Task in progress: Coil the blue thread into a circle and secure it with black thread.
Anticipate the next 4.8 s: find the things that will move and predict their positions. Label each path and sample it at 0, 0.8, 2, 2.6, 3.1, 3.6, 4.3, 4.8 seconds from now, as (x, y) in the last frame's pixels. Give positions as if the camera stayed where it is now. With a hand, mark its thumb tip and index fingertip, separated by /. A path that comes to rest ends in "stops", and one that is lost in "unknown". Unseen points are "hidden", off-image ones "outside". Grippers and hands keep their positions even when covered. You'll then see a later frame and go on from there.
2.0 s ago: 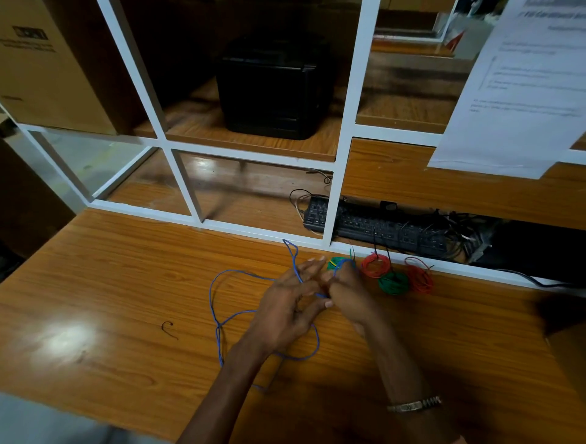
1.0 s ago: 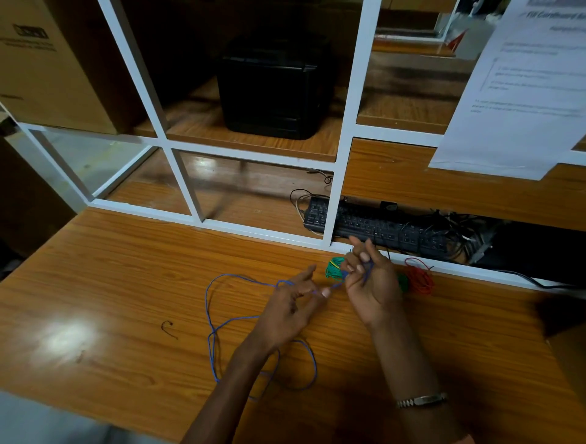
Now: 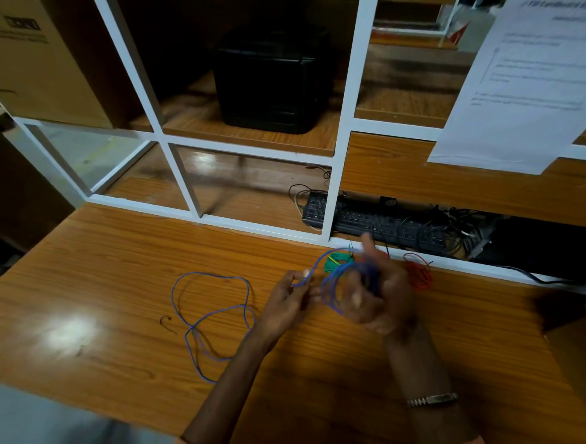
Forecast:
blue wire: (328, 279) (322, 287) (374, 309) (415, 268) (363, 320) (389, 263) (372, 266) (391, 305)
left hand: (308, 275)/(311, 280) (313, 277)/(307, 278) (354, 274)/(347, 274) (360, 292)/(361, 304) (329, 263)/(328, 281) (323, 280)/(331, 292) (321, 265)/(325, 289) (337, 268)/(336, 269)
right hand: (358, 235)/(334, 282) (325, 274)/(316, 299) (369, 266)/(351, 321) (434, 237)/(410, 244) (373, 281)/(344, 355) (400, 229)/(373, 237) (410, 231)/(367, 242) (374, 260)/(356, 298)

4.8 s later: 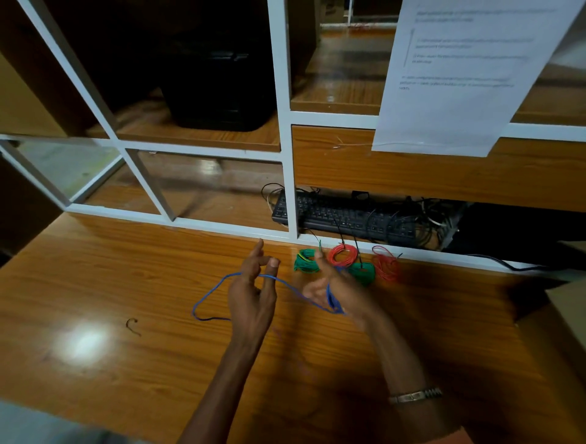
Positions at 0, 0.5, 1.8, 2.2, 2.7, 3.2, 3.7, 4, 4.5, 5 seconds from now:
blue wire: (331, 298) (307, 270) (344, 264) (381, 241) (321, 307) (360, 255) (322, 306) (320, 314) (326, 273) (329, 272)
left hand: (275, 262)/(276, 263) (277, 256)/(277, 269) (273, 264)/(271, 288) (310, 300)/(291, 316) (297, 267)/(281, 262) (291, 282)/(280, 313) (311, 279)/(303, 296) (294, 269)/(280, 296) (291, 277)/(307, 279) (303, 277)/(326, 280)
right hand: (313, 252)/(303, 292) (340, 231)/(313, 253) (366, 232)/(337, 264) (407, 212)/(376, 208) (306, 263)/(291, 310) (376, 223)/(336, 219) (309, 259)/(285, 287) (300, 287)/(300, 326) (333, 257)/(329, 268) (326, 255)/(323, 270)

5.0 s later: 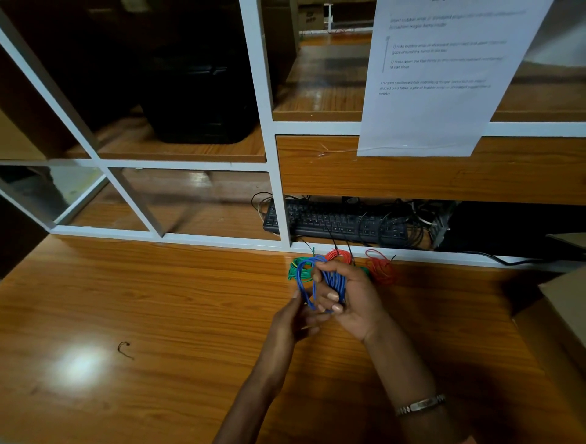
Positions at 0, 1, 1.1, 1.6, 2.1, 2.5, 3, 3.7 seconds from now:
blue wire: (322, 282) (308, 300) (303, 295) (301, 306) (291, 334) (267, 340) (218, 368) (101, 379)
left hand: (296, 289)/(320, 290) (282, 279)/(307, 297) (280, 282)/(302, 290) (278, 283)/(294, 297) (271, 303)/(286, 309) (241, 307)/(269, 318) (201, 334)/(227, 341) (82, 358)/(116, 365)
right hand: (318, 266)/(316, 281) (298, 262)/(305, 329) (297, 259)/(299, 325) (284, 266)/(290, 304) (268, 299)/(260, 304) (253, 299)/(252, 312) (195, 323)/(200, 346) (89, 342)/(91, 367)

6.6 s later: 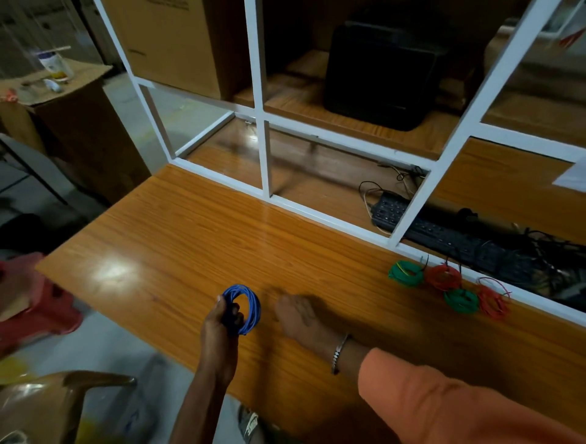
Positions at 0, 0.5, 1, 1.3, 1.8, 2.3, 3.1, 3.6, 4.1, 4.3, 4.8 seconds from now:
blue wire: (242, 309) (276, 313) (304, 295) (309, 289) (322, 279) (327, 280) (328, 274) (332, 276) (331, 281) (328, 288) (327, 293)
short black tie: hidden (300, 307) (336, 297) (346, 285) (327, 284) (324, 277) (330, 263) (333, 255) (330, 257) (319, 265) (320, 268)
left hand: (222, 295)/(233, 303) (260, 293)/(273, 292) (291, 275)/(304, 290) (296, 269)/(310, 278) (314, 265)/(319, 254) (320, 267)/(325, 250) (317, 268)/(330, 258) (328, 269)/(337, 256) (326, 267)/(336, 254) (318, 271)/(331, 264) (317, 274)/(330, 270)
right hand: (291, 319)/(289, 330) (298, 310)/(300, 308) (335, 298)/(338, 299) (346, 290)/(348, 286) (332, 287)/(331, 285) (330, 271)/(339, 265) (327, 272)/(334, 261) (338, 262)/(334, 262) (336, 265)/(336, 261) (327, 269)/(334, 262) (331, 279)/(338, 270)

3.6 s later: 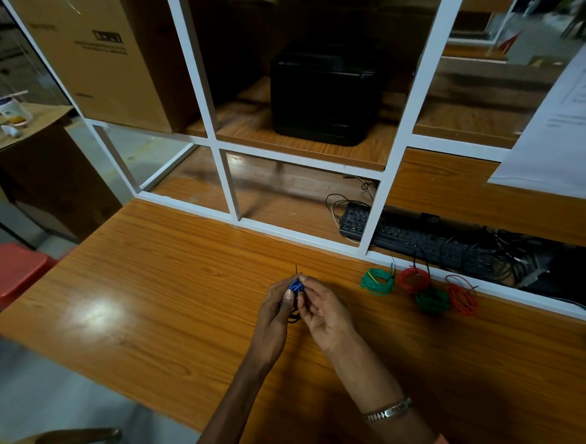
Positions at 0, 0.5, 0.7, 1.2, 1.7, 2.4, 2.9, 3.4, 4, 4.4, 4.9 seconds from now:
blue wire: (295, 296) (295, 300) (294, 308) (293, 313) (296, 318) (295, 318) (297, 317) (298, 316) (299, 317) (300, 321) (311, 291)
short black tie: (297, 274) (294, 276) (285, 285) (286, 288) (291, 288) (293, 292) (299, 293) (299, 293) (300, 294) (302, 298) (311, 262)
left hand: (290, 289)/(299, 274) (289, 287)/(298, 273) (282, 292)/(295, 283) (282, 295)/(295, 290) (286, 295)/(291, 286) (284, 301)/(293, 288) (288, 302)/(298, 290) (288, 301)/(298, 290) (288, 302)/(298, 291) (290, 305)/(302, 293) (299, 272)/(306, 258)
right hand: (299, 281)/(298, 280) (299, 283)/(300, 280) (290, 290)/(297, 281) (296, 298)/(301, 289) (296, 290)/(294, 292) (292, 296)/(294, 298) (298, 300)/(299, 299) (298, 299)/(303, 299) (298, 300)/(306, 300) (299, 305)/(305, 304) (315, 267)/(312, 269)

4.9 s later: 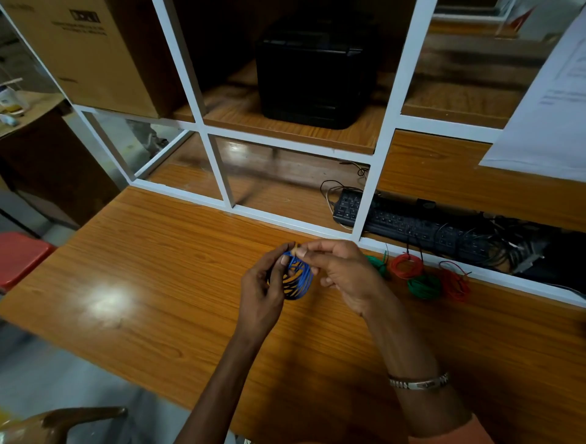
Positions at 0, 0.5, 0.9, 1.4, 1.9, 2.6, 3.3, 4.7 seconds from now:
blue wire: (295, 276) (335, 272) (357, 281) (360, 287) (359, 293) (362, 298) (383, 308) (371, 313)
short black tie: (294, 247) (334, 236) (355, 246) (359, 251) (358, 261) (365, 274) (380, 277) (373, 278)
left hand: (282, 257)/(290, 244) (321, 250)/(330, 235) (344, 259)/(356, 243) (347, 262)/(359, 250) (347, 269)/(357, 257) (352, 282)/(360, 256) (374, 280)/(384, 271) (363, 291)/(369, 281)
right hand: (297, 252)/(295, 254) (339, 240)/(335, 248) (359, 249)/(358, 257) (363, 257)/(362, 262) (362, 265)/(360, 266) (369, 279)/(373, 279) (383, 270)/(384, 265) (380, 274)/(382, 265)

